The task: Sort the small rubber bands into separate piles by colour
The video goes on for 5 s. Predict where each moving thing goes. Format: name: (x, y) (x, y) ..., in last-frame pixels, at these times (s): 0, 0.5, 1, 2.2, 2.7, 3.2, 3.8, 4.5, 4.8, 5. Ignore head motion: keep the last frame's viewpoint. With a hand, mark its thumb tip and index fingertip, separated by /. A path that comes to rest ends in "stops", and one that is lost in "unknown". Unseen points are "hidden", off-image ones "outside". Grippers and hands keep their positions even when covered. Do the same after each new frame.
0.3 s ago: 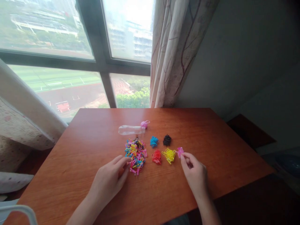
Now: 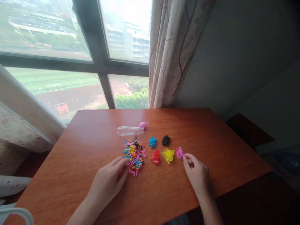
pale pink rubber band: hidden hidden hidden hidden (141, 165) (145, 168) (181, 154) hidden hidden hidden
left hand: (126, 166)/(131, 165) (127, 170)/(131, 170) (126, 172)/(130, 174) (129, 169)/(130, 172) (136, 166)/(136, 169) (140, 168)/(141, 172) (127, 171)/(132, 171) (125, 172)/(130, 171) (126, 172)/(128, 174) (126, 172)/(129, 170)
right hand: (185, 157)/(183, 158) (172, 162)/(169, 162) (151, 172)/(146, 174) (149, 174)/(146, 176) (149, 174)/(146, 178) (150, 171)/(147, 173) (186, 157)/(184, 156) (161, 167)/(156, 165) (145, 176)/(140, 178) (145, 176)/(140, 178)

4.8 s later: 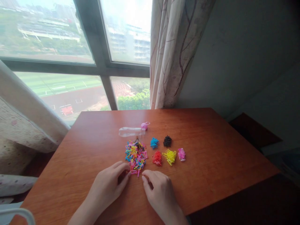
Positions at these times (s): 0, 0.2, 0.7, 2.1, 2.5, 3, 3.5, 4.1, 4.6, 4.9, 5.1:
red rubber band: hidden hidden hidden hidden (127, 167) (148, 160) (153, 159) hidden hidden hidden hidden
left hand: (128, 173)/(130, 175) (128, 173)/(131, 170) (127, 171)/(132, 169) (126, 169)/(129, 170) (125, 169)/(128, 168) (146, 161)/(147, 163) (150, 159)/(149, 163) (129, 173)/(131, 173) stops
right hand: (147, 177)/(142, 179) (146, 177)/(142, 179) (146, 178)/(142, 180) (147, 177)/(142, 180) (147, 178)/(142, 181) (147, 179)/(144, 183) (147, 178)/(145, 183) (141, 180)/(142, 179) (144, 176)/(143, 178) (145, 174)/(143, 177) (146, 174)/(143, 177)

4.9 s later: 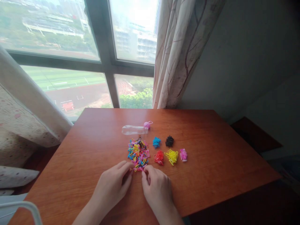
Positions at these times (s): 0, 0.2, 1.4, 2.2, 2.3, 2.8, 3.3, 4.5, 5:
pink rubber band: (140, 169) (142, 170) (148, 173) (180, 159) (185, 159) (186, 161) hidden hidden hidden
red rubber band: hidden hidden hidden hidden hidden (137, 169) (149, 160) hidden hidden
left hand: (130, 172)/(134, 172) (131, 171)/(134, 172) (135, 171)/(137, 172) (131, 172)/(136, 172) (131, 173)/(136, 172) (131, 172)/(136, 172) (148, 163)/(148, 165) (138, 161)/(139, 164) (132, 171)/(135, 172)
right hand: (147, 173)/(144, 175) (147, 173)/(145, 176) (154, 174)/(151, 178) (182, 162)/(181, 165) (188, 160)/(188, 163) (190, 162)/(189, 163) (163, 174)/(160, 175) (157, 178)/(154, 182) (155, 174)/(151, 170)

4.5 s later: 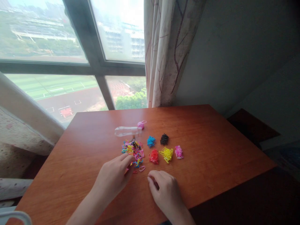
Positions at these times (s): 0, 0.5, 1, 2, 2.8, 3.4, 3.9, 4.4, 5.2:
light pink rubber band: (142, 169) (142, 169) (142, 169) (182, 156) (179, 156) hidden hidden hidden hidden
red rubber band: (135, 172) (135, 172) (135, 172) (135, 172) (135, 173) (152, 162) (153, 162) hidden hidden
left hand: (132, 163)/(134, 165) (127, 173)/(130, 173) (126, 174)/(130, 173) (129, 173)/(133, 173) (128, 174)/(133, 174) (148, 166)/(147, 169) (144, 161)/(144, 163) (124, 170)/(127, 169) (128, 172)/(134, 164)
right hand: (152, 178)/(150, 182) (151, 174)/(147, 170) (147, 170)/(146, 174) (187, 157)/(187, 159) (182, 158)/(181, 158) (163, 169)/(159, 170) (163, 170)/(159, 171) (155, 173)/(151, 176) (139, 171)/(135, 175)

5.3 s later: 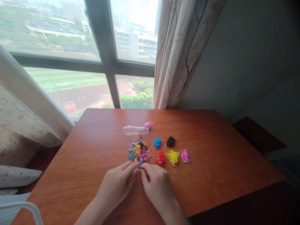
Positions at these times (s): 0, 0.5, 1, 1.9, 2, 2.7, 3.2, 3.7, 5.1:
blue rubber band: (140, 166) (143, 166) (149, 159) (157, 145) hidden hidden hidden hidden hidden
pink rubber band: hidden hidden hidden hidden hidden (137, 168) (141, 171) (164, 165) (186, 160)
left hand: (134, 171)/(141, 165) (131, 169)/(137, 163) (132, 169)/(138, 164) (129, 168)/(133, 167) (129, 169)/(133, 169) (130, 169)/(133, 169) (130, 169)/(134, 168) (130, 169)/(133, 169) (131, 172)/(135, 175)
right hand: (145, 170)/(141, 173) (150, 168)/(145, 169) (155, 162)/(152, 163) (160, 154)/(157, 156) (156, 161)/(153, 163) (142, 172)/(139, 173) (148, 172)/(145, 174) (170, 168)/(167, 169) (162, 173)/(158, 174)

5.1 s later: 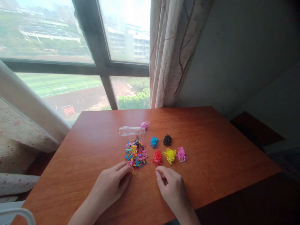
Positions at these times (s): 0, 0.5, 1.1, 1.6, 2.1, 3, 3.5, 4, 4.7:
yellow rubber band: (133, 172) (134, 171) (169, 154) (169, 157) hidden hidden hidden hidden hidden
yellow rubber band: hidden hidden hidden hidden (133, 172) (133, 172) (134, 175) (146, 178) hidden
red rubber band: hidden hidden hidden hidden hidden hidden (134, 169) (136, 169) (156, 157)
left hand: (128, 173)/(133, 176) (128, 172)/(134, 174) (167, 156)/(168, 158) (157, 155)/(158, 157) (126, 167)/(129, 169) (127, 172)/(131, 172) (128, 172)/(133, 170) (131, 171)/(134, 172) (153, 158)/(154, 160)
right hand: (159, 172)/(156, 174) (159, 173)/(155, 174) (159, 175)/(156, 180) (158, 175)/(154, 177) (157, 174)/(153, 177) (140, 171)/(138, 173) (142, 177)/(139, 180) (153, 181)/(150, 187) (153, 181)/(149, 186)

